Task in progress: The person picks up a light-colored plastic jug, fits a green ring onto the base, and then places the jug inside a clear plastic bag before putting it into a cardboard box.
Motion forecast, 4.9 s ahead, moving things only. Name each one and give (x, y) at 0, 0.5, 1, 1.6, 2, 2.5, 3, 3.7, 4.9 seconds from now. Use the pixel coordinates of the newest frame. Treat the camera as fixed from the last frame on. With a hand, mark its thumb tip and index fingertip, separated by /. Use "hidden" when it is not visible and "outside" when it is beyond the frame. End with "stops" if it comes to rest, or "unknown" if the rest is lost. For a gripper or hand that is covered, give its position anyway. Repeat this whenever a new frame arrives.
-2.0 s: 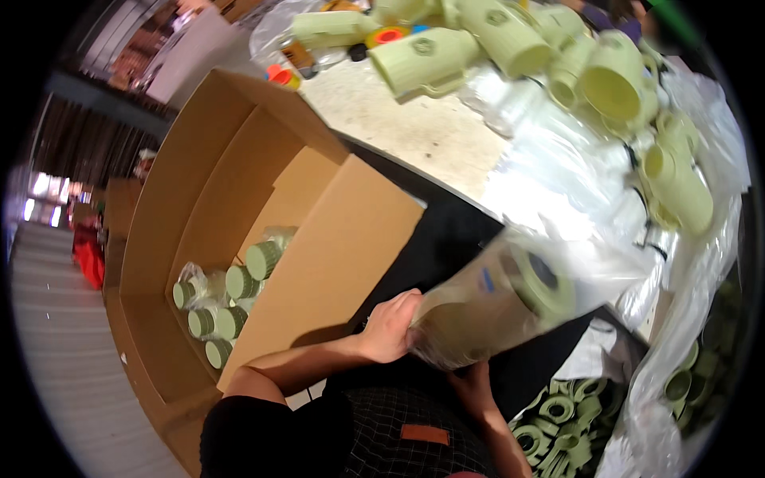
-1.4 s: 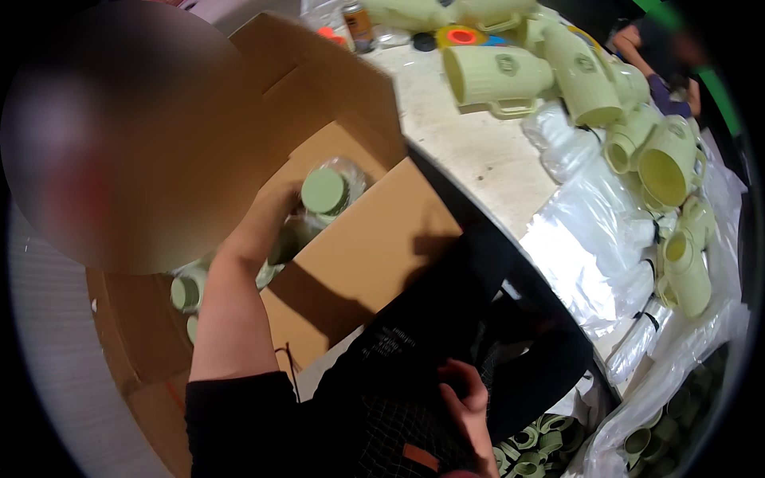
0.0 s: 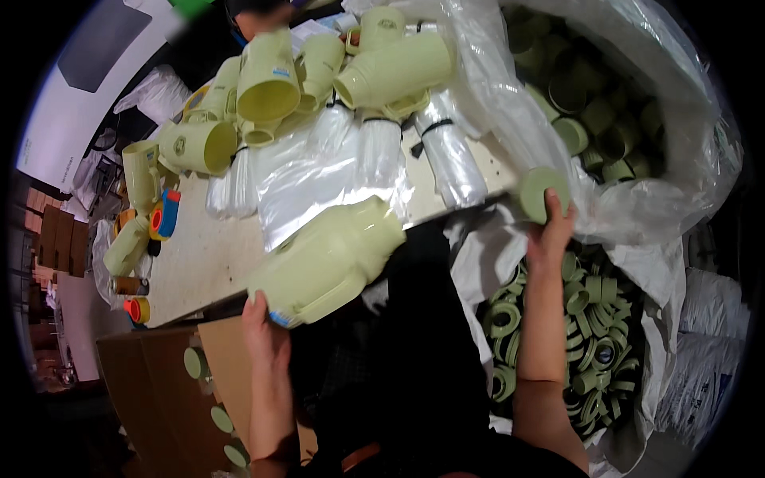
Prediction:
light green plastic jug: (325, 263) (347, 309) (342, 302) (343, 321) (392, 340) (376, 366) (380, 358) (376, 349) (387, 341)
green cup-shaped cap: (541, 194) (429, 288) (438, 289) hidden hidden hidden (329, 398) (320, 382) hidden
green base ring: hidden hidden hidden hidden (536, 302) (420, 318) (421, 319) (426, 321) (423, 308)
left hand: (254, 293)/(262, 278) (287, 313)/(306, 302) (263, 322)/(262, 305) (317, 345)/(300, 318) (338, 352)/(347, 328) (348, 368)/(353, 342) (376, 385)/(359, 354) (348, 224)/(346, 223) (363, 254)/(379, 251)
right hand: (553, 189)/(552, 184) (434, 318)/(438, 247) (447, 294)/(446, 258) (523, 288)/(545, 289) (551, 300)/(555, 302) (427, 372)/(412, 334) (420, 349)/(418, 313) (407, 309)/(393, 269) (440, 234)/(439, 228)

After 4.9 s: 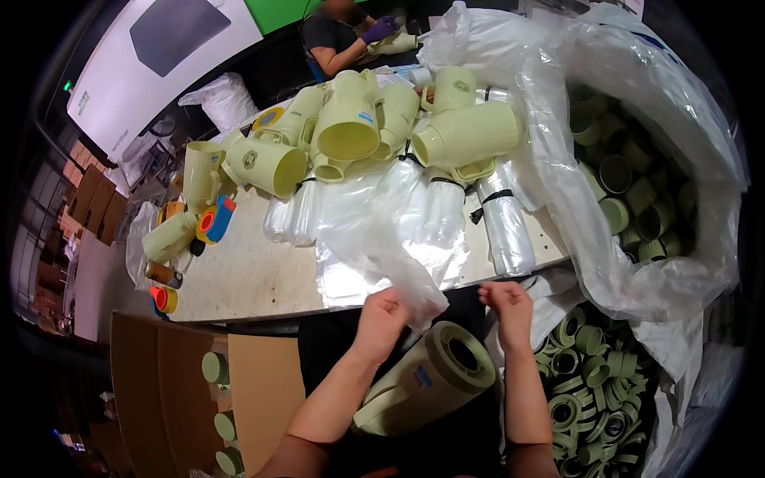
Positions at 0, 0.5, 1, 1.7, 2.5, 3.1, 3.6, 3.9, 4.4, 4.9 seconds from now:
light green plastic jug: (421, 382) (421, 382) (415, 376) (189, 448) hidden hidden hidden hidden hidden hidden
light green plastic jug: (469, 134) (469, 134) (469, 134) (469, 134) (503, 137) (387, 356) (390, 250) (423, 293) (399, 358) (434, 388)
clear plastic bag: (388, 257) (417, 265) (423, 333) (188, 434) hidden hidden hidden hidden hidden hidden
green cup-shaped cap: hidden hidden hidden hidden hidden hidden (636, 236) (568, 263) (510, 361) (381, 431)
green base ring: (461, 356) (461, 356) (439, 349) hidden hidden hidden hidden hidden hidden hidden
left hand: (415, 299)/(429, 299) (418, 298)/(417, 299) (384, 405)/(376, 369) (200, 464)/(209, 461) (245, 400)/(236, 389) (319, 357)/(331, 343) (319, 274)/(339, 263) (335, 299)/(353, 289) (319, 340)/(329, 330) (435, 364)/(428, 321)
right hand: (482, 293)/(482, 287) (493, 295)/(495, 292) (452, 389)/(454, 374) (317, 455)/(284, 419) (477, 157)/(465, 121) (632, 230)/(647, 236) (657, 241)/(643, 235) (593, 256)/(571, 244) (531, 384)/(529, 322) (511, 412)/(526, 404)

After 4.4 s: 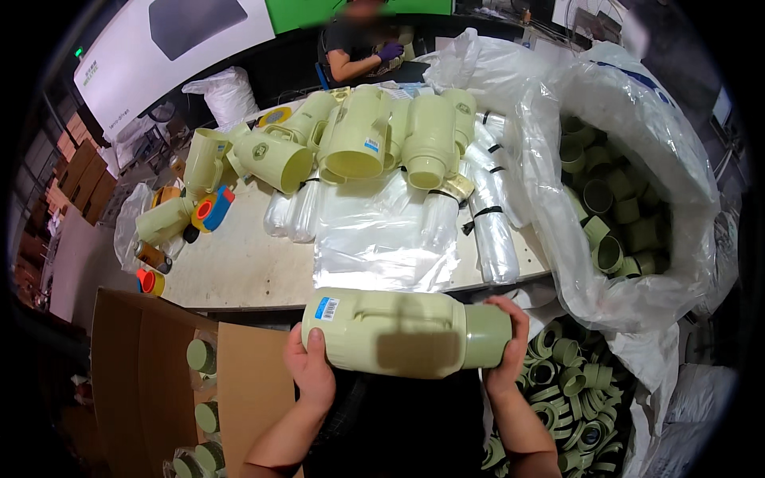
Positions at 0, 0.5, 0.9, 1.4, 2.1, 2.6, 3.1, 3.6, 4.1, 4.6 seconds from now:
light green plastic jug: (388, 333) (417, 368) (390, 356) (405, 390) (410, 386) (419, 391) (422, 385) (416, 381) stops
clear plastic bag: hidden hidden hidden hidden hidden hidden hidden (383, 244) (411, 253) (448, 308)
green cup-shaped cap: (485, 335) (371, 410) (381, 411) (360, 418) hidden hidden hidden hidden hidden hidden
green base ring: hidden hidden hidden (441, 350) (451, 362) (454, 374) (464, 372) (454, 365) (452, 356) (452, 356)
left hand: (313, 322)/(322, 315) (417, 347)/(410, 307) (367, 375)/(354, 350) (370, 383)/(380, 367) (363, 401)/(373, 373) (375, 410)/(370, 381) (396, 411)/(402, 385) (388, 274)/(384, 268) (425, 295)/(425, 289) (404, 313)/(403, 295)
right hand: (505, 351)/(500, 303) (487, 409)/(502, 401) (471, 415)/(478, 416) (446, 392)/(441, 352) (463, 361)/(456, 330) (529, 252)/(493, 266) (454, 343)/(440, 326) (441, 349)/(432, 321) (439, 298)/(444, 297) (503, 297)/(506, 298)

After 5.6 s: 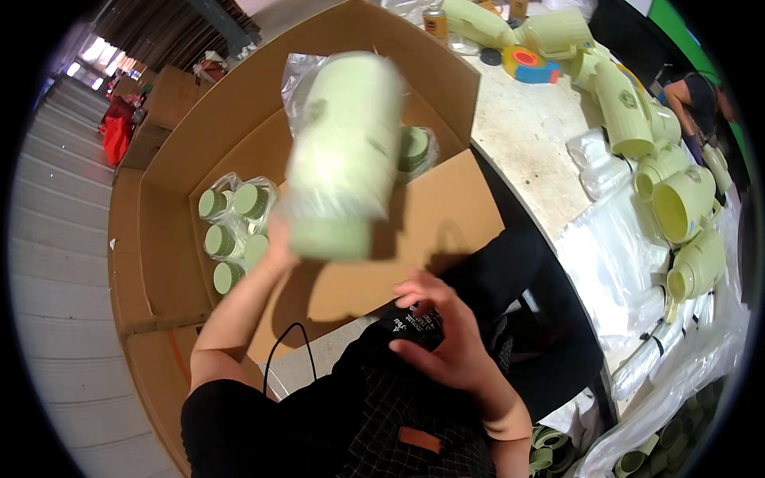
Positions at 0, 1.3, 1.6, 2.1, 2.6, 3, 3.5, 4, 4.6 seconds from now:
light green plastic jug: (684, 203) (561, 236) (521, 197) (563, 286) (582, 313) (545, 362) (546, 339) (555, 352) (567, 378)
green cup-shaped cap: hidden hidden (651, 434) (606, 343) (595, 387) (549, 377) (486, 358) (491, 360) (499, 361)
green base ring: hidden hidden hidden hidden hidden hidden hidden (507, 420) (564, 405)
left hand: (320, 207)/(319, 199) (543, 270)/(548, 263) (517, 182)/(529, 185) (532, 240)/(541, 236) (554, 257)/(562, 246) (598, 320)/(588, 329) (528, 310)/(533, 295) (530, 319)/(529, 304) (529, 342)/(539, 333)
right hand: (402, 341)/(419, 278) (621, 391)/(638, 401) (652, 430)/(653, 445) (627, 368)/(626, 336) (599, 391)/(612, 376) (521, 425)/(527, 428) (503, 426)/(507, 428) (507, 421)/(513, 428) (562, 408)/(572, 402)

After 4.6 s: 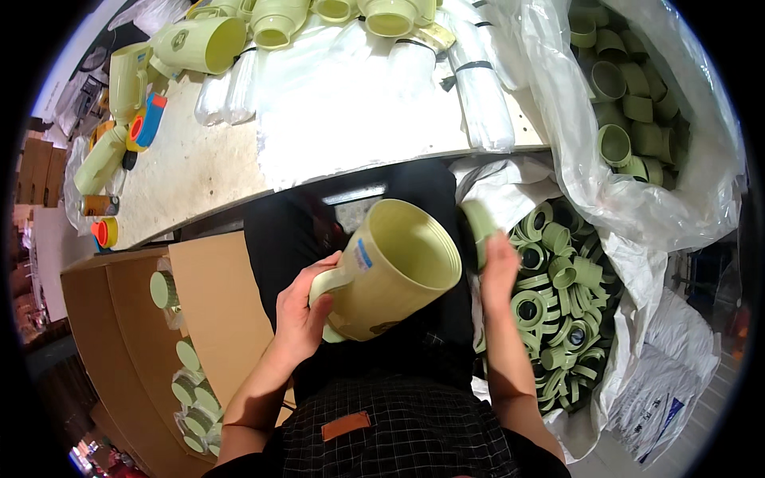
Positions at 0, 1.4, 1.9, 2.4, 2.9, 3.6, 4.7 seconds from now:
light green plastic jug: (388, 270) (375, 289) (382, 261) (386, 265) (382, 267) (145, 340) hidden
light green plastic jug: (392, 14) (392, 14) (392, 14) (392, 14) (392, 14) (392, 14) (374, 263)
clear plastic bag: hidden hidden (340, 106) (371, 122) (413, 192) (146, 327) hidden
green cup-shaped cap: (332, 333) (315, 327) (316, 308) (321, 319) (326, 328) (146, 346) hidden
green base ring: (479, 232) (447, 252) (430, 240) (432, 235) (424, 226) hidden hidden
left hand: (331, 290)/(335, 267) (348, 188)/(345, 190) (349, 125)/(349, 132) (376, 150)/(396, 161) (364, 248)/(348, 206) (171, 369)/(176, 365) (273, 250)/(284, 222)
right hand: (470, 248)/(477, 226) (410, 191)/(395, 212) (393, 189)/(387, 188) (429, 171)/(426, 166) (457, 256)/(458, 243) (258, 393)/(208, 365) (549, 189)/(559, 164)

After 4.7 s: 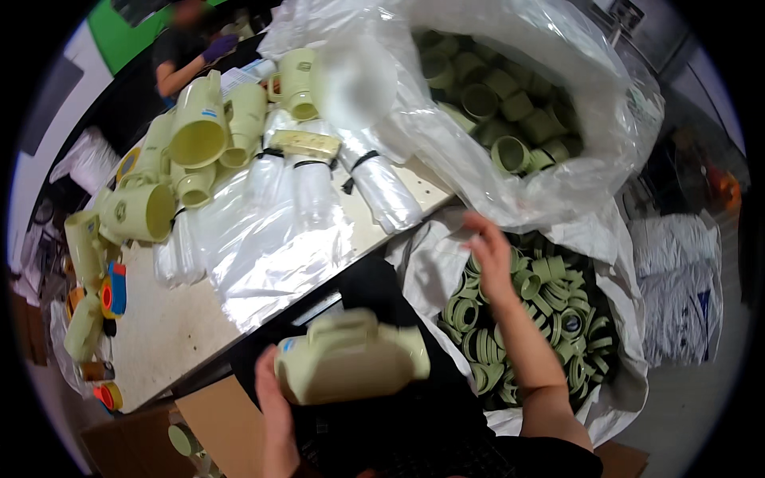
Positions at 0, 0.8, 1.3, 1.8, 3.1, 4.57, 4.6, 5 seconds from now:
light green plastic jug: (350, 360) (322, 366) (295, 373) (357, 363) (353, 385) (357, 369) stops
clear plastic bag: hidden hidden hidden hidden hidden (266, 265) (272, 273) (282, 265)
green cup-shaped cap: hidden (384, 330) (366, 416) hidden hidden hidden hidden (316, 426)
green base ring: hidden hidden hidden (469, 320) (363, 363) (381, 333) stops
left hand: (263, 374)/(265, 350) (265, 386)/(277, 379) (190, 354)/(221, 357) (311, 399)/(291, 375) (345, 415)/(321, 385) (344, 298)/(345, 291) (331, 303)/(331, 294) (310, 298)/(318, 300)
right hand: (466, 238)/(467, 210) (411, 304)/(381, 288) (416, 368)/(413, 342) (485, 319)/(488, 309) (375, 383)/(362, 343) (376, 288)/(374, 283) (387, 275)/(388, 273) (423, 277)/(436, 253)

